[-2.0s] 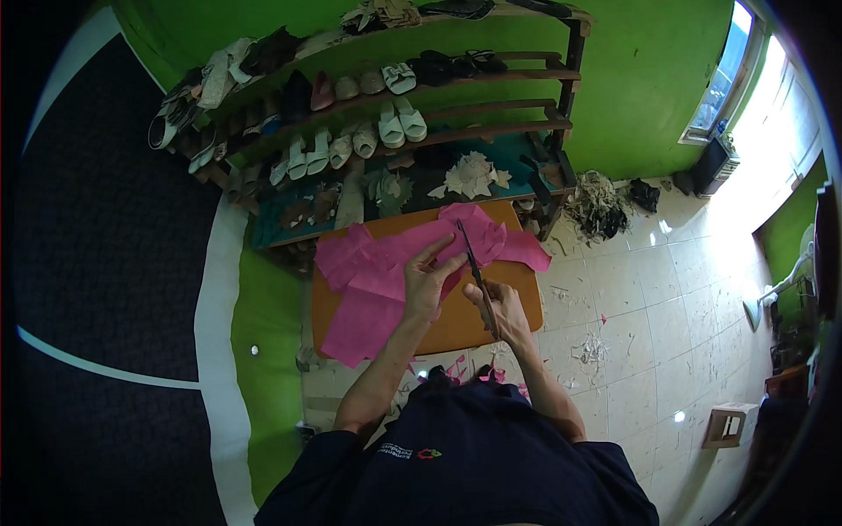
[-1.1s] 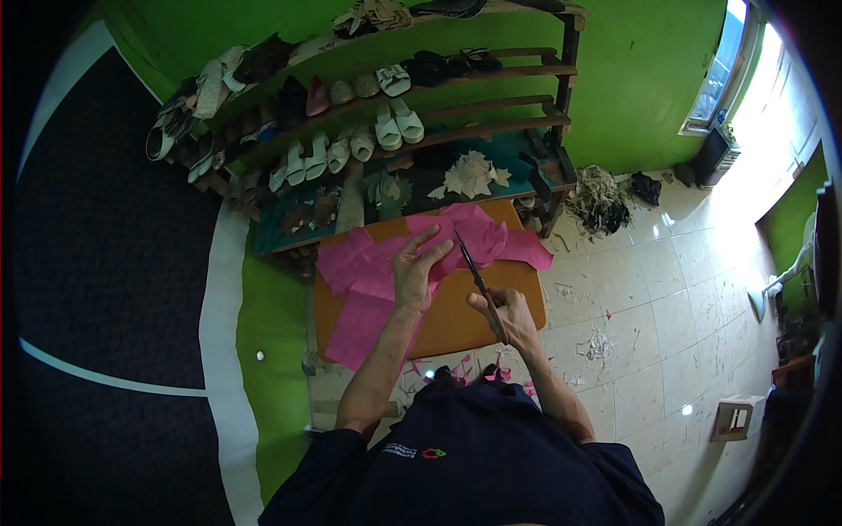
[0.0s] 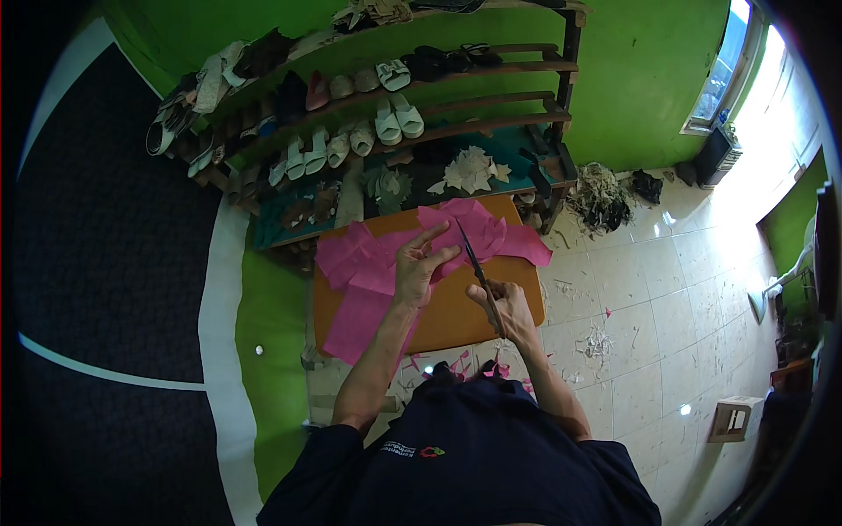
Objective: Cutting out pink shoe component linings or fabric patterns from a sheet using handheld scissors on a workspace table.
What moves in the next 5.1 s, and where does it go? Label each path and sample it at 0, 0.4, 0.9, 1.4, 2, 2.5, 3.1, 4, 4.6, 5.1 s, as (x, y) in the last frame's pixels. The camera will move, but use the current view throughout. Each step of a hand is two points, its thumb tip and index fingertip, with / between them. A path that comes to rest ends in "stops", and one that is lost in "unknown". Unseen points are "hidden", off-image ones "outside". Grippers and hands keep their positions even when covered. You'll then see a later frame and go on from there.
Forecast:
large metal scissors: (482, 277) (482, 280) (481, 279) (480, 276) (486, 282) (496, 288) (480, 292) (476, 279) stops
curved pink lining piece: (445, 241) (441, 244) (448, 246) (449, 258) (455, 271) (444, 274) (433, 232) (441, 228) (438, 221) (448, 219)
left hand: (452, 253)/(447, 226) (450, 253)/(444, 227) (456, 257)/(448, 229) (458, 265)/(453, 232) (463, 279)/(460, 248) (433, 261)/(425, 239) (444, 249)/(437, 230) (455, 244)/(446, 223) (450, 238)/(441, 214) (459, 245)/(446, 216)
right hand: (466, 289)/(489, 309) (469, 296)/(495, 315) (465, 290)/(488, 308) (466, 290)/(490, 311) (474, 296)/(495, 312) (481, 300)/(500, 321) (469, 303)/(484, 321) (463, 287)/(477, 305) stops

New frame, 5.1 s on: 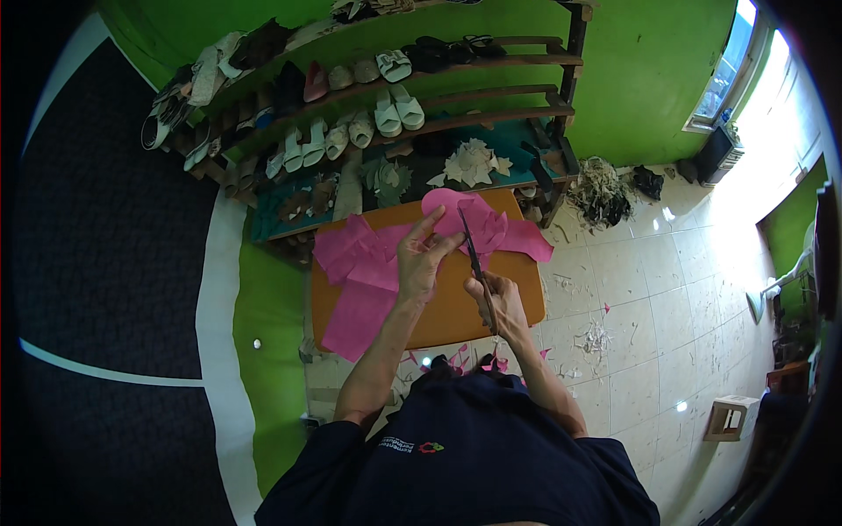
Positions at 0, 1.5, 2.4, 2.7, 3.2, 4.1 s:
large metal scissors: (478, 272) (480, 288) (480, 285) (483, 287) (484, 289) (481, 280)
curved pink lining piece: (449, 214) (449, 226) (461, 237) stops
left hand: (460, 241)/(447, 211) (440, 244)/(443, 217) (453, 260)/(458, 226) (452, 254)/(456, 224) (458, 263)/(467, 231) (453, 250)/(450, 220)
right hand: (464, 280)/(482, 300) (470, 307)/(500, 322) (474, 298)/(497, 319) (477, 299)/(497, 321) (483, 294)/(490, 317) (478, 290)/(492, 311)

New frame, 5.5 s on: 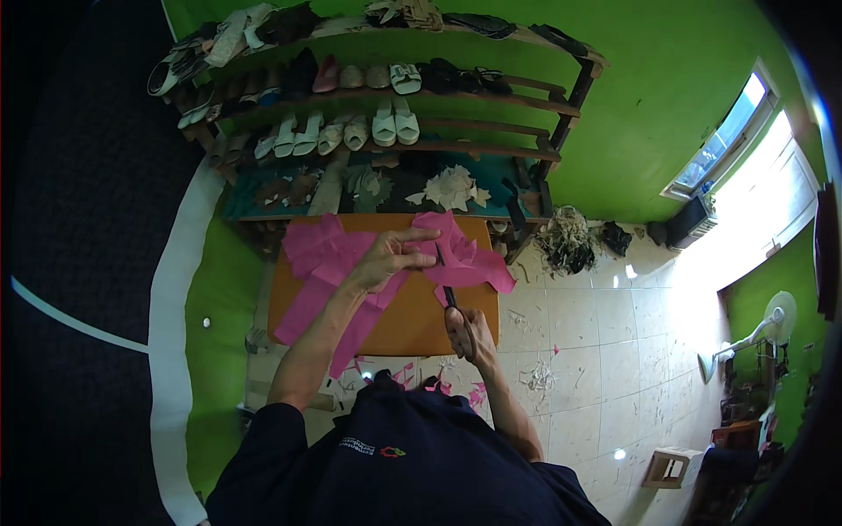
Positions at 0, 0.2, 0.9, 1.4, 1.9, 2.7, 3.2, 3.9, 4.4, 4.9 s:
curved pink lining piece: (437, 256) (438, 261) (445, 260) (446, 260) (450, 263) (448, 272) (452, 284) (455, 288) (451, 288) (440, 289)
left hand: (428, 263)/(439, 234) (428, 264)/(438, 235) (435, 263)/(437, 231) (433, 260)/(429, 232) (437, 265)/(431, 235) (436, 261)/(430, 237) (445, 271)/(440, 247) (444, 273)/(439, 249) (440, 272)/(441, 247) (433, 273)/(438, 250)
right hand: (446, 307)/(456, 332) (447, 305)/(453, 329) (450, 301)/(457, 325) (444, 304)/(451, 327) (444, 298)/(451, 321) (440, 298)/(443, 317) (443, 291)/(446, 309) (442, 292)/(447, 307) (442, 295)/(456, 317) (442, 299)/(455, 320)

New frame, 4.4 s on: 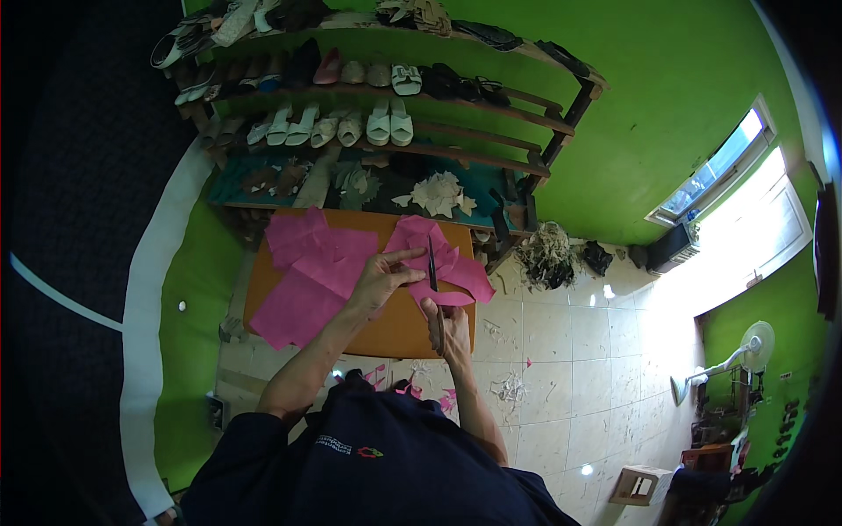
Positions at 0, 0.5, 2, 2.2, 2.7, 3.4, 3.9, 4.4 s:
large metal scissors: (434, 291) (435, 294) (474, 358) (481, 360) (450, 342) (415, 348) (386, 349) (372, 353)
curved pink lining piece: (432, 292) (421, 292) (431, 260) stops
small pink fabric offcut: hidden hidden (417, 293) (451, 339) hidden hidden hidden hidden
left hand: (422, 276)/(425, 250) (415, 276)/(422, 254) (425, 314)/(419, 298) (444, 368)/(449, 348) (378, 332)/(376, 318) (392, 374)/(401, 358) (316, 351)/(314, 348) (294, 345)/(290, 343)
right hand: (422, 299)/(433, 322) (422, 303)/(433, 325) (467, 359)/(464, 386) (471, 361)/(465, 382) (442, 344)/(446, 370) (405, 349)/(412, 375) (376, 355)/(389, 376) (361, 359)/(373, 380)

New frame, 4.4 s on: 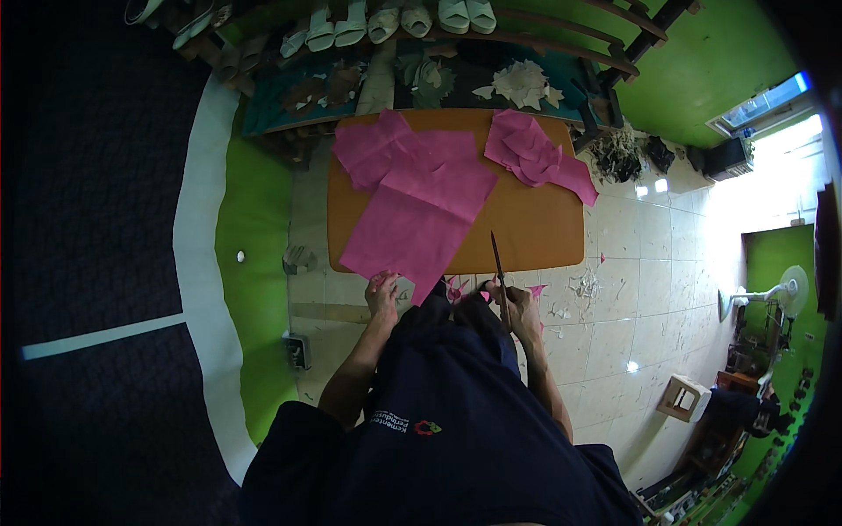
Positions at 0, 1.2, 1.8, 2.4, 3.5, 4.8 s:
large metal scissors: (501, 277) (513, 283) (501, 284) (485, 307) (439, 305) (436, 297)
large pink fabric sheet: (421, 218) (468, 231) (476, 227) stops
left hand: (395, 275)/(388, 273) (423, 265)/(420, 236) (431, 260)/(430, 236) (438, 270)/(436, 246) (438, 279)/(441, 259) (437, 279)/(441, 260)
right hand: (494, 288)/(502, 306) (504, 289)/(510, 312) (493, 290)/(500, 306) (479, 317)/(491, 332) (429, 312)/(428, 317) (432, 292)/(418, 320)

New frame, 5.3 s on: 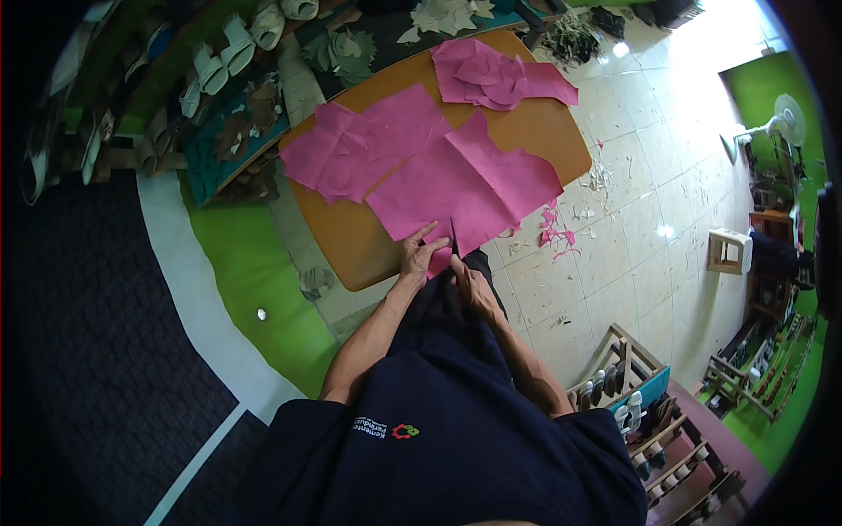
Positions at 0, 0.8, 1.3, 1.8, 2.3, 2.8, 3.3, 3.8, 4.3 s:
large metal scissors: (458, 256) (456, 240) (459, 236) (456, 227) (447, 224) (431, 214) (416, 205) (466, 180) (510, 182)
large pink fabric sheet: (460, 187) (455, 194) (451, 196) (451, 194) (450, 190) (452, 184) (452, 182) (445, 190) (442, 189)
arch-shaped pink fabric cutout: hidden hidden hidden hidden hidden hidden (401, 218) (360, 232) (358, 232)
left hand: (446, 242)/(437, 221) (440, 236)/(422, 216) (428, 233)/(407, 216) (426, 232)/(404, 213) (420, 227)/(397, 207) (408, 219)/(386, 195) (402, 218)/(364, 197) (343, 231)/(311, 234) (437, 237)/(432, 231)
right hand: (452, 269)/(458, 286) (460, 240)/(483, 265) (459, 242)/(480, 253) (457, 238)/(473, 237) (448, 235)/(475, 237) (436, 226)/(468, 225) (420, 217)/(446, 222) (460, 200)/(483, 197) (509, 199)/(523, 199)

